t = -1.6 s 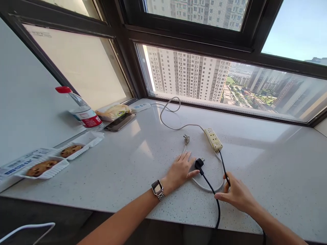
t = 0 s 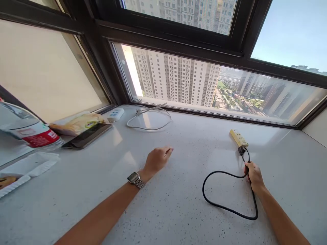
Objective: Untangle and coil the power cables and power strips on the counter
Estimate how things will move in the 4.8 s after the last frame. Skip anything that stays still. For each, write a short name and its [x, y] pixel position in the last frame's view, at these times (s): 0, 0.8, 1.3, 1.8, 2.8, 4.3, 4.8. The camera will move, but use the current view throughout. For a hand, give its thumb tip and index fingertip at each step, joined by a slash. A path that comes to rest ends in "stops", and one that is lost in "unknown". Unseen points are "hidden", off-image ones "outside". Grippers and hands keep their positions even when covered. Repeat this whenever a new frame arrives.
yellowish power strip with black cord: [238, 139] [236, 142] [236, 143] [236, 143] [235, 142] [234, 143] [236, 156]
left hand: [172, 148]/[170, 152] [198, 173]/[193, 168] [196, 194]/[185, 195] [200, 165]/[201, 173] [132, 143]/[137, 140] [205, 171]/[200, 181] [151, 140]/[151, 154]
right hand: [244, 162]/[247, 166] [229, 158]/[232, 162] [220, 164]/[224, 165] [197, 184]/[195, 173] [211, 200]/[214, 204] [210, 175]/[201, 167] [213, 164]/[221, 172]

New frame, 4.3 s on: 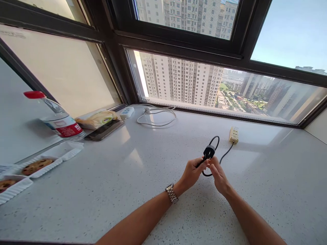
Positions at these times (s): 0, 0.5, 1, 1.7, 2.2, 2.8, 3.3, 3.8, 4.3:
yellowish power strip with black cord: [234, 135] [236, 150] [247, 155] [234, 170] [233, 171] [210, 177] [185, 228] [185, 227] [190, 213]
left hand: [208, 161]/[202, 170] [159, 134]/[159, 145] [151, 130]/[153, 145] [211, 165]/[202, 175] [205, 160]/[205, 166] [197, 154]/[188, 165] [206, 186]/[194, 185] [209, 177]/[196, 181] [199, 147]/[191, 158]
right hand: [212, 164]/[204, 158] [214, 157]/[222, 166] [223, 158]/[223, 163] [215, 163]/[206, 171] [206, 168]/[201, 161] [214, 168]/[211, 166] [208, 173]/[210, 150] [207, 161]/[206, 155] [216, 153]/[210, 154]

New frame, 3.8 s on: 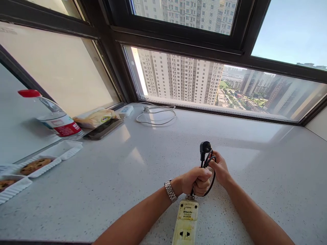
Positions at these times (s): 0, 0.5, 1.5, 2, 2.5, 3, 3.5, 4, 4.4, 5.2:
yellowish power strip with black cord: [186, 225] [190, 211] [191, 214] [190, 214] [191, 215] [190, 215] [189, 219] [190, 217] [188, 219] [187, 207]
left hand: [210, 175]/[196, 179] [199, 145]/[192, 156] [199, 155]/[201, 153] [199, 154]/[202, 145] [196, 158]/[207, 150] [197, 159]/[203, 155] [207, 158]/[206, 155] [206, 155]/[199, 155] [204, 154]/[199, 158] [192, 144]/[190, 141]
right hand: [207, 159]/[207, 153] [216, 151]/[210, 152] [220, 149]/[211, 153] [221, 149]/[211, 152] [226, 149]/[211, 151] [214, 154]/[211, 152] [215, 155]/[210, 154] [224, 151]/[211, 150] [219, 154]/[210, 153] [203, 172]/[201, 161]

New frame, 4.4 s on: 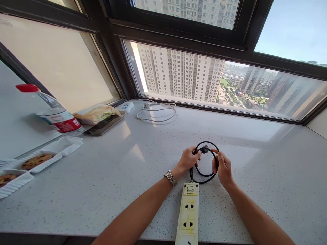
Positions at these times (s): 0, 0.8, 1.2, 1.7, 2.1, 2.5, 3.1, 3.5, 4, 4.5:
yellowish power strip with black cord: [189, 216] [187, 204] [186, 202] [197, 188] [215, 163] [245, 158] [280, 155] stops
left hand: [204, 152]/[199, 155] [192, 142]/[190, 139] [190, 144]/[188, 140] [189, 144]/[190, 142] [190, 145]/[190, 145] [191, 147]/[191, 148] [162, 128]/[158, 121] [163, 127]/[161, 120] [176, 127]/[174, 128] [197, 155]/[200, 150]
right hand: [220, 152]/[210, 151] [203, 169]/[201, 158] outside/[173, 221] [192, 230]/[187, 201] [206, 182]/[205, 166] [237, 164]/[237, 157] [275, 161]/[277, 154] [240, 164]/[239, 158] [222, 165]/[219, 164] [218, 165]/[215, 165]

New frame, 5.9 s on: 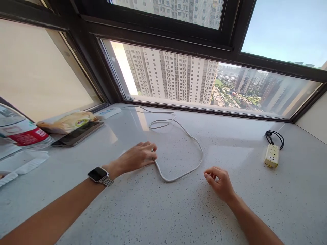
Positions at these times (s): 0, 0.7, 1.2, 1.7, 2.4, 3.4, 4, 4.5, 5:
white power strip with grey cord: [110, 112] [91, 111] [90, 112] [89, 117] [100, 119] [124, 136] [127, 138] [130, 137] [143, 136]
left hand: [155, 161]/[154, 162] [183, 163]/[190, 169] [130, 131]/[131, 142] outside/[42, 174] [181, 152]/[178, 167] unknown
right hand: [206, 173]/[205, 177] [211, 160]/[211, 177] [187, 171]/[200, 176] [203, 162]/[214, 167] [178, 189]/[188, 190] [205, 154]/[215, 165] [197, 176]/[195, 175] [184, 182]/[188, 161] [194, 166]/[203, 171]

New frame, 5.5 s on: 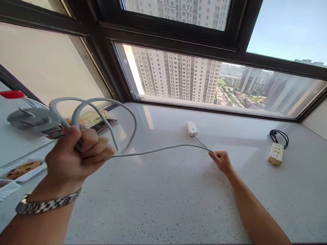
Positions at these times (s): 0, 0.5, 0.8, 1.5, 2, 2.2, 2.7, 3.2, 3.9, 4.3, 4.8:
white power strip with grey cord: [192, 128] [199, 133] [200, 132] [218, 163] [211, 169] [205, 174] [213, 187] [217, 186] [217, 184] [225, 187] [264, 203]
left hand: [77, 131]/[80, 153] [199, 156]/[198, 160] [187, 144]/[181, 159] [136, 132]/[125, 150] [197, 157]/[186, 167] [205, 171]/[194, 175] [208, 206]/[198, 199] [208, 175]/[202, 180] [199, 158]/[197, 161] [205, 163]/[204, 164] [198, 157]/[194, 165]
right hand: [208, 153]/[218, 162] [201, 161]/[196, 171] [183, 171]/[189, 175] [202, 165]/[204, 156] [212, 146]/[213, 148] [208, 152]/[206, 153] [204, 160]/[203, 161] [213, 159]/[210, 160] [213, 158]/[209, 160] [210, 160]/[212, 156] [238, 181]/[231, 175]

